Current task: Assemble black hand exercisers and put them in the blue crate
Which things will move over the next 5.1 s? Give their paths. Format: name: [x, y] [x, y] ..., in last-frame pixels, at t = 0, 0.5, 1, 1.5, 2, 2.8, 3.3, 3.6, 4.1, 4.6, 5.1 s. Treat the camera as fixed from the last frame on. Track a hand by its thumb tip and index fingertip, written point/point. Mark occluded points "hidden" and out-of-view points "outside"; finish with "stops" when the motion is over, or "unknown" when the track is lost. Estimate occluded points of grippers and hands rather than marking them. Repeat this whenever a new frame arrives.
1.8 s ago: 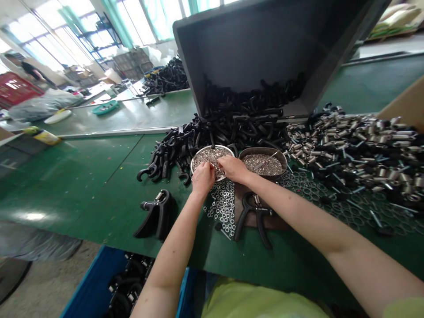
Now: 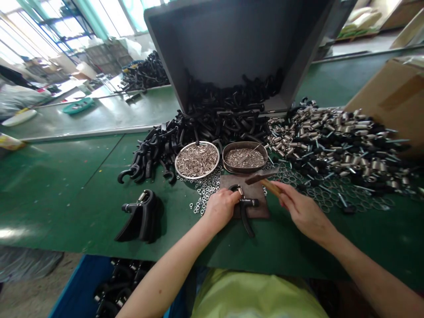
wooden-handled hammer: [291, 203] [290, 220] [301, 224] [303, 223] [303, 215] stops
thin metal rod tool: [252, 151] [252, 151] [252, 151] [252, 151] [252, 151] [252, 151] [257, 146] [260, 142] [261, 185] [273, 180] hidden
left hand: [236, 199]/[238, 201] [230, 208]/[230, 201] [230, 210]/[230, 200] [229, 209]/[233, 200] [249, 216]/[245, 203] [244, 166]/[242, 166] [241, 163]/[241, 162] [240, 156]/[242, 156] [233, 185]/[234, 187] [234, 185]/[235, 187] [237, 191]/[237, 192]
right hand: [280, 195]/[271, 186] [291, 212]/[281, 207] [284, 213]/[274, 197] [284, 215]/[273, 199] [274, 173]/[271, 174] [248, 166]/[248, 163] [250, 153]/[248, 155] [257, 147]/[257, 145] [250, 186]/[253, 187] [255, 176]/[253, 175] [243, 158]/[241, 158]

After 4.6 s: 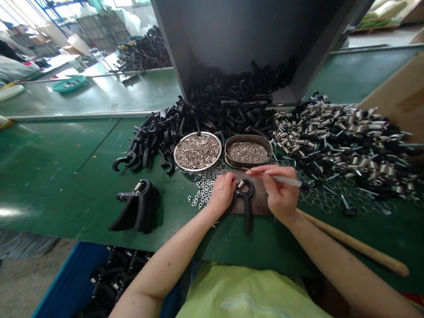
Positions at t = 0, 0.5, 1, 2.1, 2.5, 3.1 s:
left hand: [235, 181]/[236, 183] [239, 188]/[238, 188] [243, 196]/[243, 195] [243, 196]/[241, 194] [244, 196]/[242, 194] [234, 206]/[244, 193]
right hand: [261, 174]/[259, 173] [246, 154]/[245, 153] [250, 152]/[246, 152] [243, 182]/[243, 181] [243, 182]/[244, 182] [301, 218]/[306, 215]

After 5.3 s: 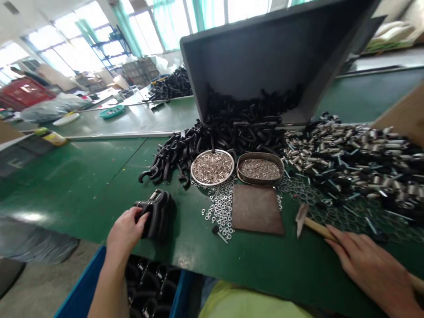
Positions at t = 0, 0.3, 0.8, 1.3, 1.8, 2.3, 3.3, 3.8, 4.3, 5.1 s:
wooden-handled hammer: hidden [330, 229] [358, 250] stops
black slotted exerciser handle: hidden hidden [276, 148] [237, 198] [195, 202] [214, 199] [232, 225] [242, 233] [249, 231] [208, 234]
steel coil spring: hidden hidden hidden hidden [294, 158] [299, 161] [255, 228] [260, 216] [256, 220] [211, 209]
screw with black knob: [218, 232] [218, 232] [218, 232] [218, 232] [218, 232] [218, 232] [218, 232] [218, 232] [218, 232] [248, 218]
left hand: [146, 210]/[143, 210] [180, 196]/[176, 193] [251, 191]/[251, 189] [245, 187]/[243, 185] [204, 198]/[204, 197] [208, 202]/[213, 196] [255, 229]/[254, 223] [259, 226]/[255, 227] [271, 238]/[262, 233] [210, 218]/[219, 220]

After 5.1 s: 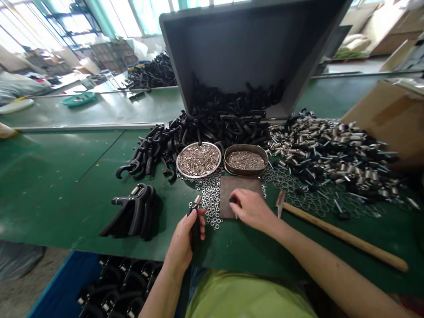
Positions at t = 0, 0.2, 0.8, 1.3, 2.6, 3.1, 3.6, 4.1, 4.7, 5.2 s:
black slotted exerciser handle: [195, 225] [211, 224] [235, 219] [237, 215] [230, 212] [229, 209] [228, 207] [228, 203] [238, 204] [237, 205]
steel coil spring: [197, 201] [215, 199] [239, 196] [241, 200] [221, 191] [219, 192] [219, 190] [231, 190] [241, 193] [242, 193]
screw with black knob: [234, 208] [259, 197] [255, 194] [253, 191] [238, 204] [236, 206] [235, 204] hidden hidden hidden
left hand: [196, 209]/[206, 211] [213, 205]/[222, 212] [230, 195]/[245, 210] [243, 204]/[242, 216] [225, 198]/[227, 202] [224, 198]/[226, 201] [224, 196]/[225, 200] [241, 209]/[226, 196] [245, 216]/[234, 196] [244, 215]/[235, 199]
right hand: [232, 204]/[231, 201] [260, 188]/[258, 187] [257, 192]/[256, 192] [249, 206]/[242, 201] [232, 208]/[240, 209] [236, 205]/[230, 197] [234, 205]/[233, 198] [225, 182]/[226, 187] [207, 166]/[204, 167] [237, 191]/[237, 196]

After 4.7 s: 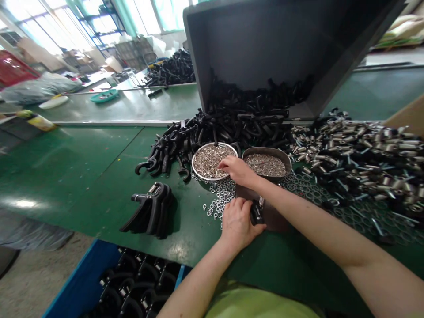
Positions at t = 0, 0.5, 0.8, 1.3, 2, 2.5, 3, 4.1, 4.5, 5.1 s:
wooden-handled hammer: [380, 264] [380, 264] [380, 264] [380, 264] [380, 264] [380, 264] [380, 264] [336, 237] [335, 240] [383, 265]
black slotted exerciser handle: [256, 214] [256, 214] [256, 215] [258, 217] [256, 212] [247, 215] [252, 207] [255, 216] [256, 214] [276, 211]
steel coil spring: [261, 202] [262, 202] [262, 202] [263, 202] [262, 200] [252, 193] [261, 195] [264, 202] [265, 204] [280, 195]
screw with black knob: hidden hidden hidden hidden hidden [245, 200] hidden hidden hidden [288, 217]
left hand: [264, 227]/[253, 205] [263, 227]/[254, 208] [263, 227]/[254, 208] [265, 228]/[259, 203] [267, 222]/[257, 200] [240, 193]/[249, 203] [268, 219]/[259, 200] [267, 231]/[256, 210] [267, 230]/[256, 210] [260, 213]/[262, 205]
right hand: [225, 169]/[221, 170] [257, 200]/[257, 205] [257, 203]/[257, 207] [264, 174]/[260, 174] [269, 164]/[267, 165] [260, 203]/[261, 205] [264, 203]/[264, 205] [300, 219]/[285, 209] [304, 221]/[295, 209] [275, 213]/[270, 203]

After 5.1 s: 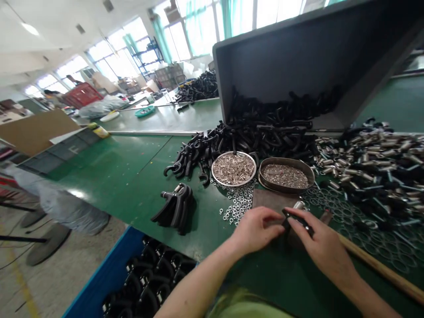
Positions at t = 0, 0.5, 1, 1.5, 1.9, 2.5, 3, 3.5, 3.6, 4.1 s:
black slotted exerciser handle: [293, 222] [296, 236] [296, 235] [294, 255] [287, 251] [284, 254] [283, 244] [281, 238] stops
black hooked exerciser handle: hidden [202, 173] [237, 199] [263, 224] [260, 225] [263, 228] [270, 220] [263, 222] stops
steel coil spring: [299, 206] [299, 209] [297, 204] [287, 211] [280, 214] [281, 220] [282, 214] [278, 211] stops
screw with black knob: [307, 228] [309, 227] [320, 227] [312, 237] [304, 233] hidden hidden [289, 225] stops
left hand: [276, 220]/[278, 213] [207, 176]/[212, 177] [229, 180]/[232, 185] [297, 244]/[269, 216] [290, 239]/[270, 208] [289, 250]/[269, 207] [285, 233]/[277, 203] [234, 176]/[235, 177] [234, 175]/[235, 177] [242, 181]/[242, 177]
right hand: [292, 222]/[287, 212] [293, 221]/[289, 218] [298, 219]/[292, 214] [286, 224]/[282, 226] [294, 230]/[287, 226] [275, 222]/[282, 232] [278, 217]/[286, 225] [242, 172]/[240, 176] [242, 172]/[239, 175] [263, 180]/[259, 181]

